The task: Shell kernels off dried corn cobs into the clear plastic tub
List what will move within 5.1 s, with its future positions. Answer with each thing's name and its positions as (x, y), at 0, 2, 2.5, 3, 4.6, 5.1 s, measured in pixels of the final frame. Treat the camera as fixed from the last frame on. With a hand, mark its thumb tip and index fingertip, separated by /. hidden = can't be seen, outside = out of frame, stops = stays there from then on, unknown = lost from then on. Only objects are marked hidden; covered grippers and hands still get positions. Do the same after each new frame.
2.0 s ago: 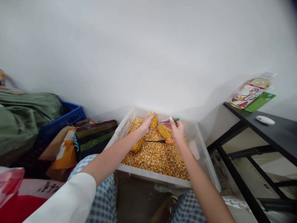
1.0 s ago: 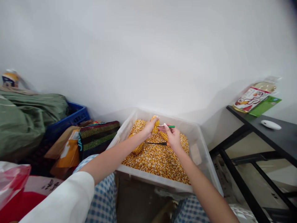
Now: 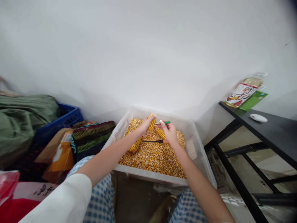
dried yellow corn cob: (152, 123) (153, 124) (153, 125) (152, 126) (151, 125) (145, 124)

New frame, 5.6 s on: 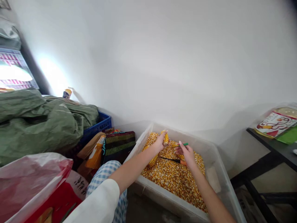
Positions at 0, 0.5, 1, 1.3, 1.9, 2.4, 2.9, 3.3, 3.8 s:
dried yellow corn cob: (167, 137) (169, 135) (174, 136) (175, 139) (175, 139) (174, 139) (174, 140) (173, 140) (176, 142)
green-handled screwdriver: (181, 146) (184, 143) (189, 141) (189, 141) (184, 143) (187, 142) (187, 142) (183, 143) (188, 142)
right hand: (180, 142)/(178, 145) (185, 139)/(181, 142) (191, 138)/(187, 139) (190, 137)/(185, 139) (182, 142)/(179, 143) (186, 139)/(182, 142) (186, 139)/(182, 141) (181, 142)/(178, 143) (188, 138)/(183, 142)

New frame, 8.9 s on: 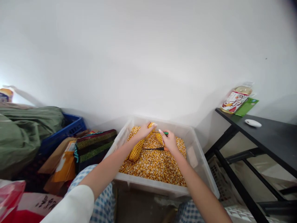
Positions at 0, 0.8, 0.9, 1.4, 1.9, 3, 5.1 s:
dried yellow corn cob: (150, 130) (151, 132) (151, 131) (152, 133) (152, 133) (152, 132) (155, 135)
left hand: (156, 124)/(154, 127) (155, 122)/(155, 126) (155, 122)/(155, 126) (157, 123)/(158, 128) (157, 124)/(159, 128) (157, 123)/(158, 129) (160, 127)/(160, 133)

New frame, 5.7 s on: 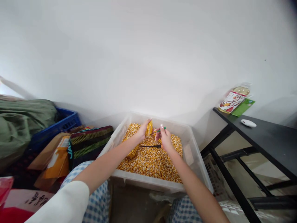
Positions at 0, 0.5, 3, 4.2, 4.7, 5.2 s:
dried yellow corn cob: (149, 128) (150, 130) hidden (152, 135) hidden hidden
green-handled screwdriver: (160, 129) (157, 132) (164, 131) (167, 128) stops
right hand: (163, 126)/(157, 131) (154, 131)/(152, 136) (164, 128)/(160, 131) (168, 126)/(164, 129) (169, 125)/(165, 128) (168, 127)/(163, 130)

